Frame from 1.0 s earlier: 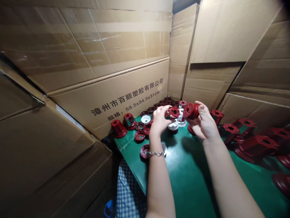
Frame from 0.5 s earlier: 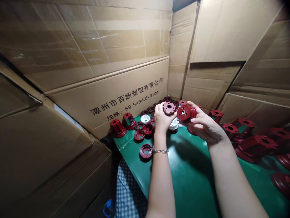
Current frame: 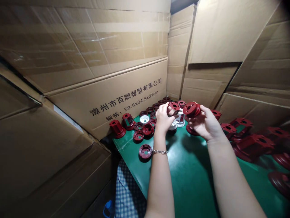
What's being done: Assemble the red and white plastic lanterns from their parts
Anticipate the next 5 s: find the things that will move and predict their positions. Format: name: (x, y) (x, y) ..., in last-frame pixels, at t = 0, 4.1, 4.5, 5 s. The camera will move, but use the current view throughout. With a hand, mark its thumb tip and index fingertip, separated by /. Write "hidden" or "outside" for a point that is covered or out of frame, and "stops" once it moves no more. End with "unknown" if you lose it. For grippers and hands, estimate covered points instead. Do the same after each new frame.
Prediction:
red lantern body: (227, 131) (200, 142) (189, 134) (170, 122)
red round lantern cap: (145, 152) (145, 152) (157, 140) (181, 117)
left hand: (176, 115)/(170, 102) (204, 149)/(197, 131) (194, 140)/(185, 125) (178, 127)/(166, 119)
right hand: (198, 106)/(191, 104) (139, 174)/(132, 167) (144, 156)/(142, 153) (182, 119)/(181, 105)

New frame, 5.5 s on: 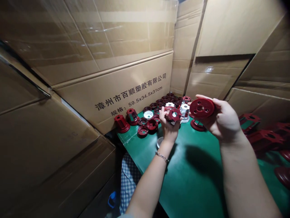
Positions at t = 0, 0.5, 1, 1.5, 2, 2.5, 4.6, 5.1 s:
red lantern body: (173, 115) (173, 115) (194, 132) (190, 135) (185, 135) (187, 139) hidden hidden
red round lantern cap: (202, 109) (198, 110) (212, 109) (198, 115) (198, 111) (197, 120) hidden hidden
red lantern body: (198, 124) (198, 124) hidden hidden hidden hidden (204, 120) (208, 130)
left hand: (182, 119)/(166, 110) (182, 119)/(168, 111) (198, 135)/(197, 127) (189, 128)/(193, 132) (180, 126)/(190, 127) (184, 129)/(193, 130) (212, 127)/(202, 116) (218, 140)/(205, 123)
right hand: (210, 99)/(197, 96) (203, 103)/(194, 98) (225, 104)/(211, 97) (203, 113)/(191, 106) (206, 104)/(195, 100) (200, 121)/(186, 114) unknown

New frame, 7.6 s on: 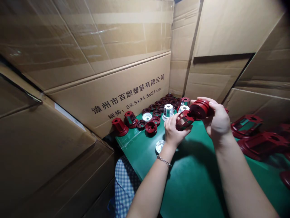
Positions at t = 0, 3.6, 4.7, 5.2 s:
red lantern body: (261, 145) (203, 139) (204, 139) (200, 134)
red round lantern cap: (151, 128) (151, 128) (162, 129) (202, 113)
left hand: (191, 126)/(180, 114) (215, 150)/(202, 133) (214, 150)/(201, 133) (209, 140)/(198, 124)

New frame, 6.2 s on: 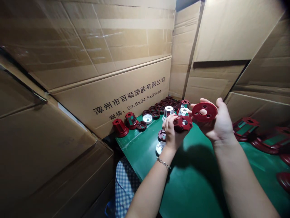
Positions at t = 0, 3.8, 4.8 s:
white round lantern cap: (160, 148) (160, 148) (190, 111)
left hand: (190, 127)/(178, 117) (174, 116)/(161, 105) (169, 121)/(160, 113)

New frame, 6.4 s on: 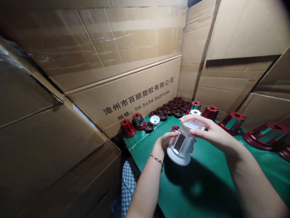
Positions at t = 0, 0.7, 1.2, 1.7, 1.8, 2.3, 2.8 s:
white lantern body: (182, 147) (175, 143) (175, 146) (180, 149) (179, 149) (182, 150) (206, 155)
white round lantern cap: (193, 127) (191, 120) (188, 122) (190, 126) (189, 127) (189, 133) (204, 141)
left hand: (179, 133)/(192, 142) (169, 127)/(185, 140) (172, 131)/(188, 145) (176, 134)/(191, 149) (177, 135)/(191, 150) (180, 135)/(196, 142) (205, 157)/(210, 143)
right hand: (186, 130)/(182, 123) (189, 117)/(184, 114) (191, 111)/(181, 112) (183, 123)/(178, 121) (183, 126)/(177, 122) (186, 140)/(177, 127) (195, 139)/(196, 143)

